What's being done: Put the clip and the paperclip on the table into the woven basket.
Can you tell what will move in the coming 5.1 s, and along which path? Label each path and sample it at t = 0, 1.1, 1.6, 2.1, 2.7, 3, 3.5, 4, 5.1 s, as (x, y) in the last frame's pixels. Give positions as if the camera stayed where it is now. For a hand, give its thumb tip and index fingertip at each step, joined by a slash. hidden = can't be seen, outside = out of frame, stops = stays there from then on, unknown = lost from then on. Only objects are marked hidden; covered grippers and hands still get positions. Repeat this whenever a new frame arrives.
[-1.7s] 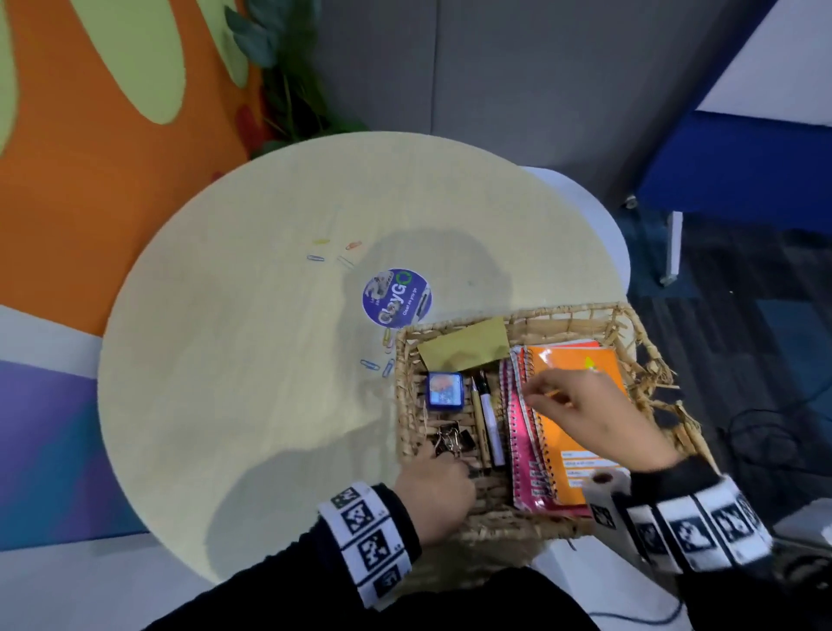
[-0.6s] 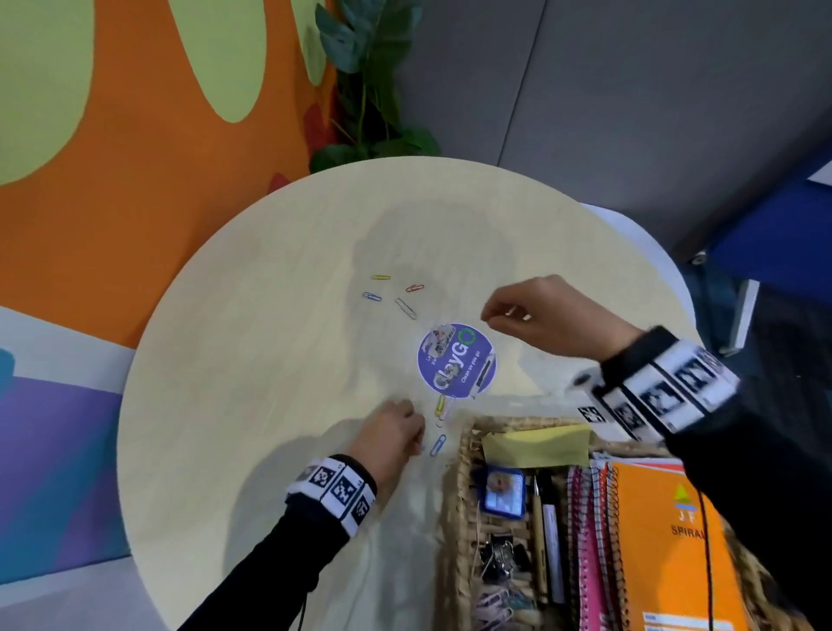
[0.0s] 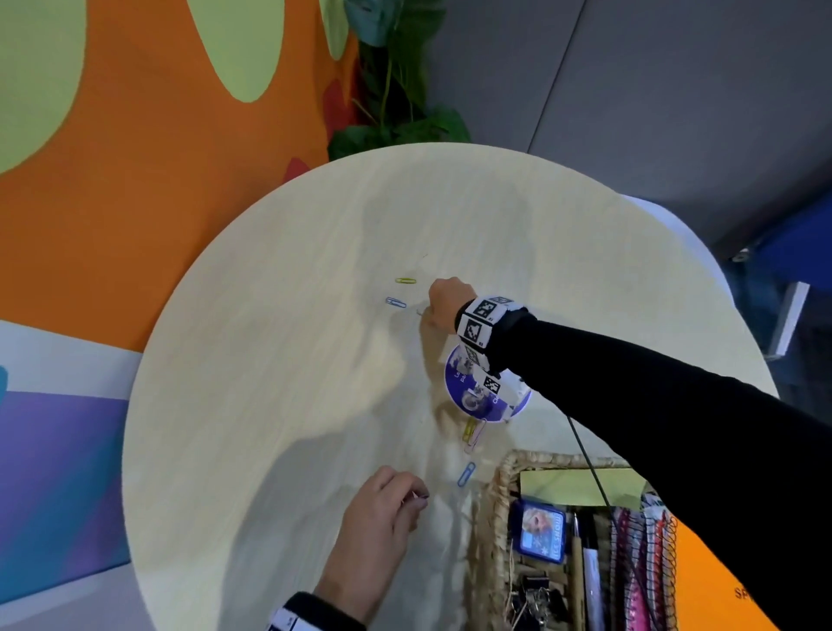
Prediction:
blue paperclip: (419, 496) outside hidden hidden hidden hidden hidden hidden hidden
left hand: (420, 499)/(428, 505) outside outside (451, 471)/(448, 467) (458, 467)/(456, 453) (448, 469)/(457, 464) (513, 620)/(515, 621) outside (365, 504)/(389, 498)
right hand: (435, 316)/(446, 318) outside outside outside/(641, 607) (541, 346)/(534, 344) (445, 296)/(447, 285) (445, 292)/(452, 290) (603, 416)/(598, 410) outside

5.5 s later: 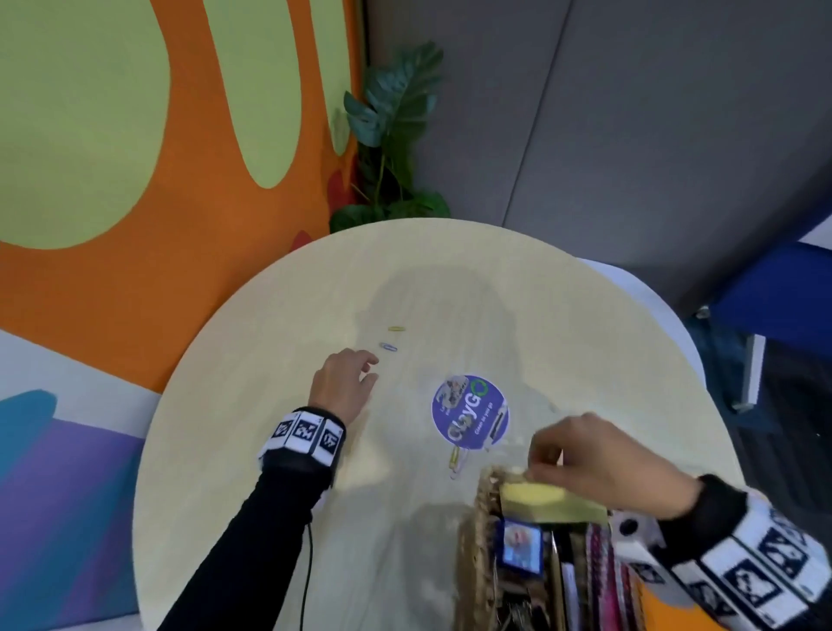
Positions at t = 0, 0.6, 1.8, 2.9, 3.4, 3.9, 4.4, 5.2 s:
left hand: (374, 375)/(376, 364) (389, 349)/(388, 348) (453, 549)/(461, 555) (461, 482)/(468, 472) (456, 453)/(450, 452) (420, 444)/(419, 452) (430, 455)/(425, 456) outside
right hand: (527, 482)/(546, 491) (413, 316)/(412, 321) (566, 615)/(578, 630) (634, 512)/(628, 512) (513, 398)/(513, 407) (461, 460)/(454, 459) (486, 427)/(500, 432) outside

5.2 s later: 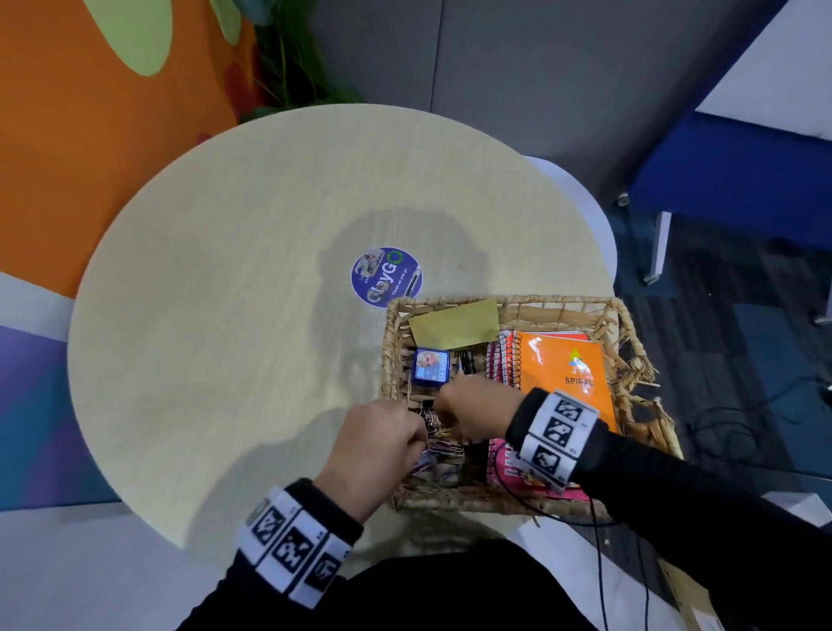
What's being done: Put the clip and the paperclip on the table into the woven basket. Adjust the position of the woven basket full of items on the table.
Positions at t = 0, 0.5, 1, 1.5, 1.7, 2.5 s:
left hand: (423, 429)/(425, 439) (436, 414)/(445, 374) (421, 434)/(385, 380) (391, 434)/(381, 406) (341, 447)/(336, 417) (131, 341)/(111, 337)

